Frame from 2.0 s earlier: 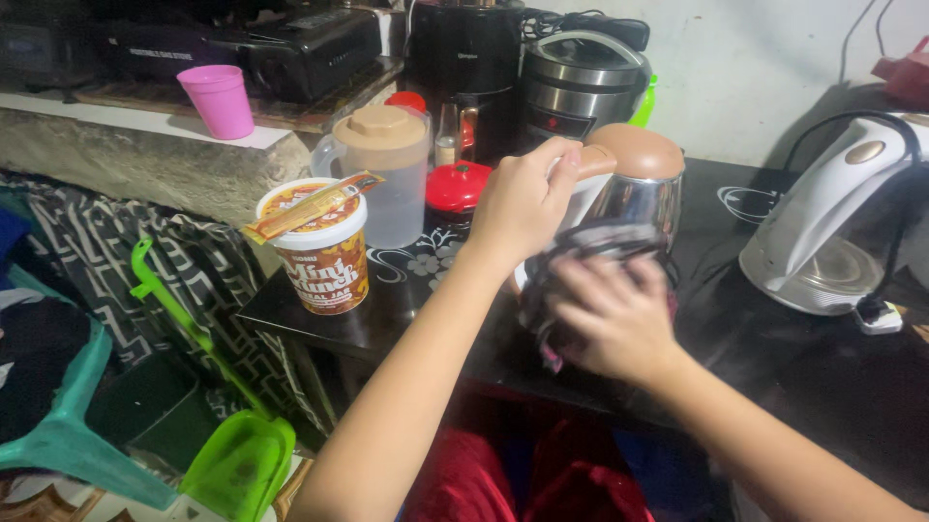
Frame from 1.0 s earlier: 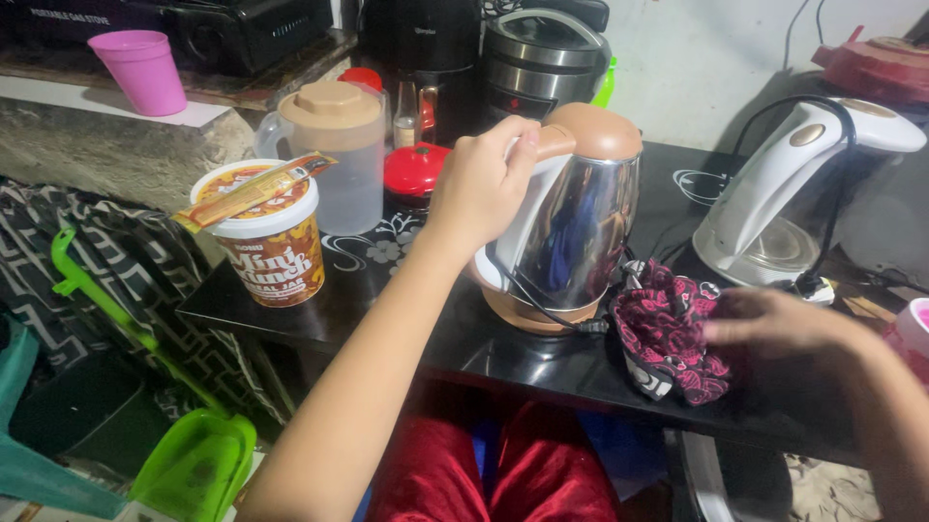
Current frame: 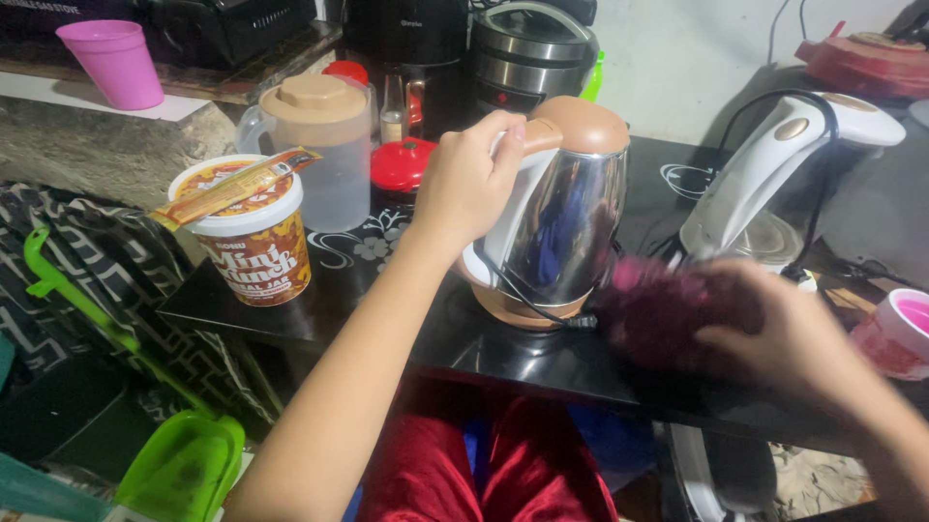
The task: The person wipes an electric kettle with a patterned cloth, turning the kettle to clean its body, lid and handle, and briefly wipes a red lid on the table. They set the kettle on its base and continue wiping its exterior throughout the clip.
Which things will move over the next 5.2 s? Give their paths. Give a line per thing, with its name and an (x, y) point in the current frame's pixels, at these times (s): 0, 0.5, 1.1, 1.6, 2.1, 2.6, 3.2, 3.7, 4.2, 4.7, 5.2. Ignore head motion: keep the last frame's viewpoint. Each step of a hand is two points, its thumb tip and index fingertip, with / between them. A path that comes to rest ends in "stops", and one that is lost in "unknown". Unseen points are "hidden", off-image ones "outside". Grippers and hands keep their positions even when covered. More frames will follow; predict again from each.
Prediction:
steel electric kettle with tan lid: (555, 210) (554, 211) (553, 214) (546, 243) (551, 232) (556, 212) (558, 210) (519, 233) (544, 231) (574, 174) (555, 204)
pink and black patterned cloth: (679, 312) (700, 352) (796, 111) (521, 125) (515, 98) (619, 101) (627, 103) (592, 171) (546, 98) (553, 243) (655, 169)
left hand: (519, 128)/(524, 124) (521, 129)/(525, 123) (518, 128)/(523, 124) (504, 148)/(510, 143) (508, 141)/(495, 145) (520, 120)/(523, 112) (517, 117)/(526, 114) (515, 118)/(504, 126) (515, 119)/(508, 123) (517, 116)/(513, 120) (508, 115)/(509, 128)
right hand: (707, 329)/(713, 270) (742, 312)/(750, 316) (810, 121)/(833, 99) (537, 125)/(539, 81) (508, 137)/(523, 79) (615, 98)/(611, 86) (617, 96)/(619, 87) (588, 237)/(604, 178) (544, 106)/(549, 55) (535, 308)/(524, 266) (654, 186)/(674, 163)

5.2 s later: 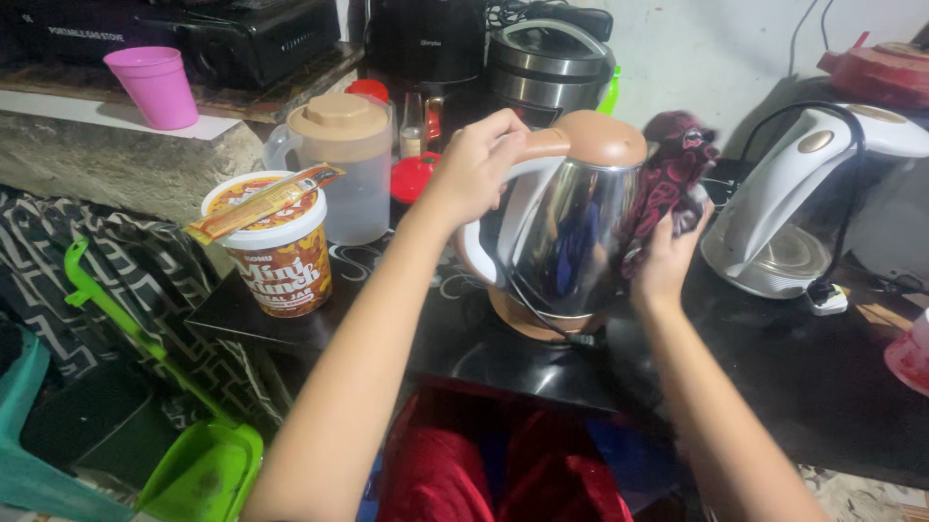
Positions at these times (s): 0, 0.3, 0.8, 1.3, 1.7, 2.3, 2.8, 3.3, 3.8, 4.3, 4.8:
steel electric kettle with tan lid: (569, 220) (567, 226) (553, 268) (568, 257) (567, 257) (558, 261) (557, 261) (559, 259) (560, 257) stops
pink and black patterned cloth: (668, 186) (652, 178) (650, 232) (635, 139) (645, 151) (629, 173) (644, 178) (644, 187) (683, 186) (683, 340) (795, 310)
left hand: (523, 134)/(524, 146) (514, 133)/(515, 115) (607, 143)/(568, 127) (585, 137)/(562, 133) (587, 138)/(554, 104) (573, 146)/(557, 128) (578, 142)/(558, 125) (579, 137)/(564, 129) stops
right hand: (667, 202)/(687, 179) (686, 178)/(656, 173) (687, 261)/(680, 247) (637, 136)/(625, 127) (621, 164)/(621, 160) (656, 186)/(657, 123) (681, 168)/(651, 156) (647, 204)/(638, 167) (756, 185)/(727, 199) (738, 367)/(700, 294) (818, 305)/(782, 251)

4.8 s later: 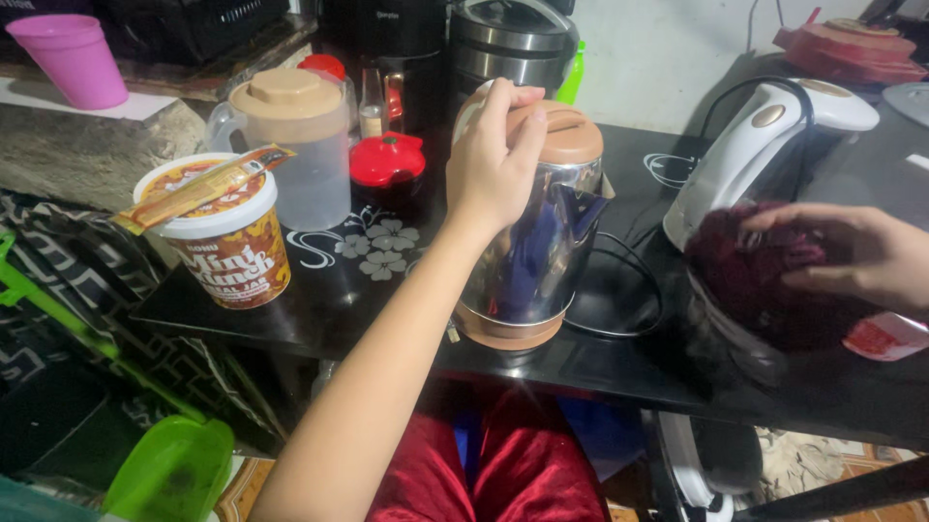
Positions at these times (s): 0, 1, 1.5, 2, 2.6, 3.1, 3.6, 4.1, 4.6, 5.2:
pink and black patterned cloth: (762, 283) (642, 300) (662, 310) (673, 318) (689, 315) (721, 372) (751, 357) (793, 411) (719, 359) (725, 323)
left hand: (540, 113)/(532, 102) (538, 115)/(531, 104) (539, 113)/(532, 102) (552, 101)/(536, 91) (668, 275)/(667, 260) (674, 278)/(672, 283) (680, 335)/(652, 317) (667, 303)/(683, 323) (760, 380)/(739, 330) (751, 340)/(708, 254)
right hand: (783, 277)/(749, 225) (663, 299)/(653, 300) (670, 315)/(664, 287) (667, 319)/(686, 260) (704, 304)/(682, 298) (740, 371)/(720, 330) (785, 302)/(752, 298) (856, 347)/(804, 348) (744, 313)/(719, 305) (767, 345)/(805, 261)

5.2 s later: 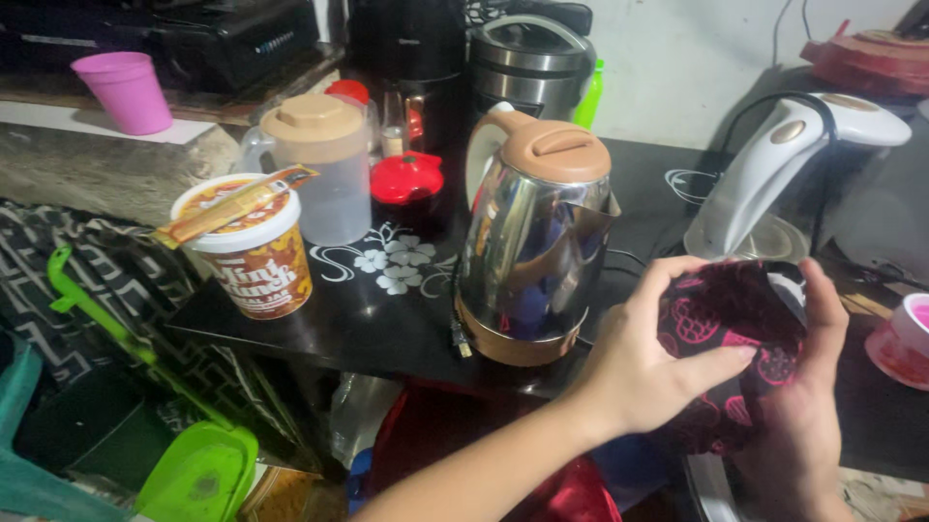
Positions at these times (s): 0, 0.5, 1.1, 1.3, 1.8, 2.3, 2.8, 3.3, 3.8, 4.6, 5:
steel electric kettle with tan lid: (534, 236) (534, 236) (536, 250) (546, 244) (534, 253) (543, 250) (525, 229) (515, 229) (515, 230) (518, 236) (510, 235)
pink and black patterned cloth: (726, 341) (774, 119) (605, 156) (623, 199) (618, 222) (607, 290) (550, 294) (579, 173) (578, 270) (576, 215) (553, 228)
tan kettle base with black cord: (515, 349) (515, 349) (515, 349) (515, 349) (510, 360) (507, 357) (486, 340) (495, 335) (488, 333) (497, 333) (497, 333)
left hand: (750, 357)/(707, 272) (567, 67)/(578, 92) (576, 103)/(573, 129) (595, 107)/(580, 133) (593, 121)/(599, 136) (585, 116)/(580, 109) (564, 148)/(560, 118) (583, 98)/(558, 141) (581, 105)/(561, 130) (583, 114)/(564, 126) (586, 124)/(568, 123)
right hand: (767, 363)/(808, 279) (735, 138)/(793, 84) (607, 188)/(616, 167) (622, 175)/(620, 184) (615, 222)/(635, 227) (617, 263)/(623, 274) (516, 320)/(571, 269) (573, 201)/(601, 150) (581, 256)/(582, 231) (593, 214)/(592, 167) (557, 254)/(562, 215)

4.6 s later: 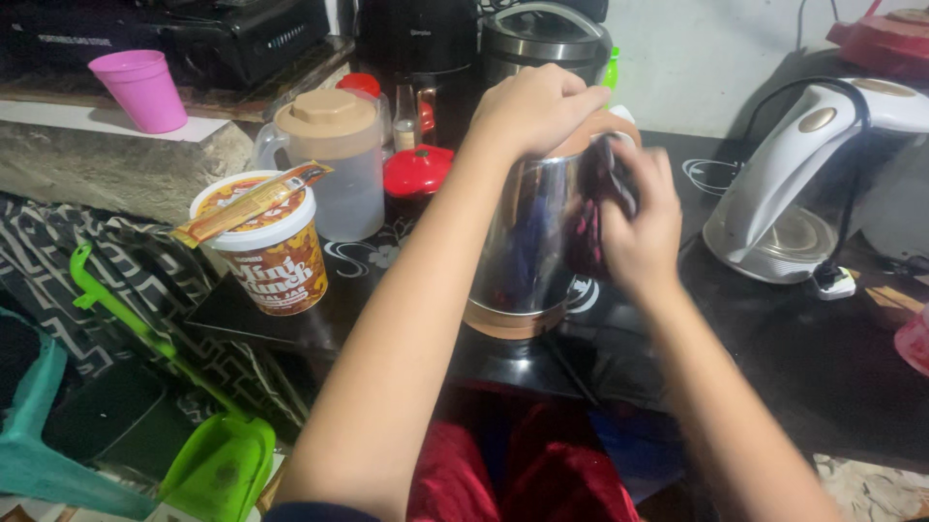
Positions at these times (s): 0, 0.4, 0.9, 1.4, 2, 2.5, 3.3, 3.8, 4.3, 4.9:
steel electric kettle with tan lid: (537, 225) (528, 225) (535, 225) (544, 225) (541, 223) (558, 227) (533, 212) (533, 205) (496, 160) (474, 180)
pink and black patterned cloth: (598, 203) (574, 217) (578, 200) (657, 167) (615, 201) (594, 304) (600, 301) (593, 306) (553, 304) (667, 279)
tan kettle base with black cord: (515, 325) (515, 325) (515, 325) (515, 325) (515, 325) (534, 326) (516, 325) (516, 325) (503, 308) (523, 314)
left hand: (606, 97)/(586, 110) (610, 108)/(590, 107) (597, 114)/(594, 110) (597, 115)/(596, 107) (593, 111)/(594, 103) (593, 101)/(572, 108) (538, 212)/(468, 91) (562, 250)/(456, 169) (522, 223)/(410, 122) (479, 237)/(397, 155)
right hand: (615, 202)/(615, 153) (579, 243)/(585, 203) (577, 208)/(565, 187) (678, 139)/(670, 132) (614, 207)/(627, 181) (595, 283)/(597, 263) (613, 290)/(622, 263) (610, 292)/(616, 267) (580, 322)/(523, 312) (620, 296)/(565, 279)

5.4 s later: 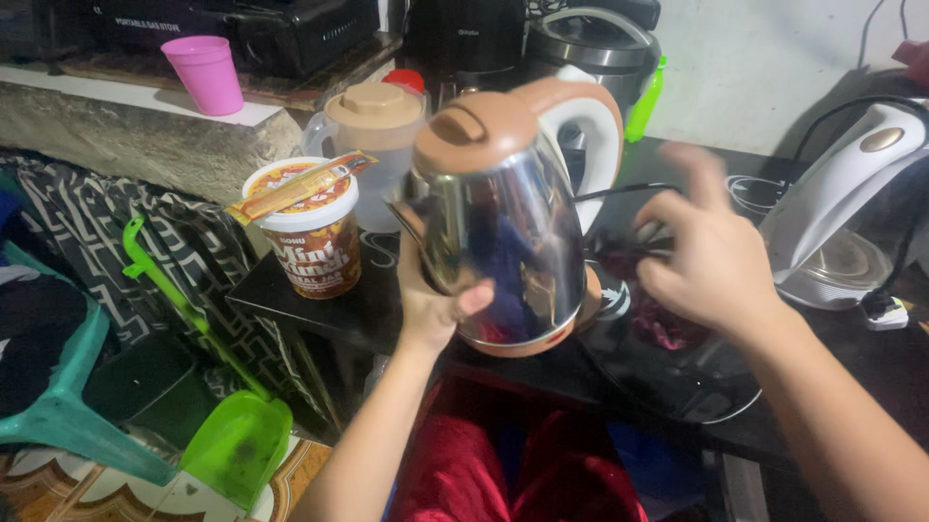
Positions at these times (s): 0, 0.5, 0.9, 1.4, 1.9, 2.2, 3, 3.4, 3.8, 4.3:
steel electric kettle with tan lid: (498, 218) (474, 230) (473, 230) (460, 242) (498, 251) (515, 236) (517, 234) (520, 263) (508, 244) (506, 242)
pink and black patterned cloth: (653, 297) (750, 239) (671, 303) (566, 347) (652, 245) (682, 192) (546, 336) (630, 210) (588, 314) (605, 198)
tan kettle base with black cord: (586, 294) (586, 294) (586, 294) (537, 272) (600, 225) (632, 239) stops
left hand: (485, 292)/(438, 210) (478, 296)/(416, 214) (494, 304)/(395, 214) (483, 304)/(379, 227) (514, 313)/(427, 225) (512, 288)/(443, 198) (489, 282)/(459, 202) (598, 118)/(564, 100) (546, 142)/(544, 141) (548, 142)/(542, 143)
right hand: (656, 260)/(648, 222) (767, 218)/(746, 139) (666, 282)/(684, 227) (530, 361)/(524, 270) (587, 240)/(629, 206) (655, 155)/(714, 125) (554, 361)/(525, 333) (643, 211)/(653, 157) (606, 299)/(595, 269) (570, 203)/(635, 161)

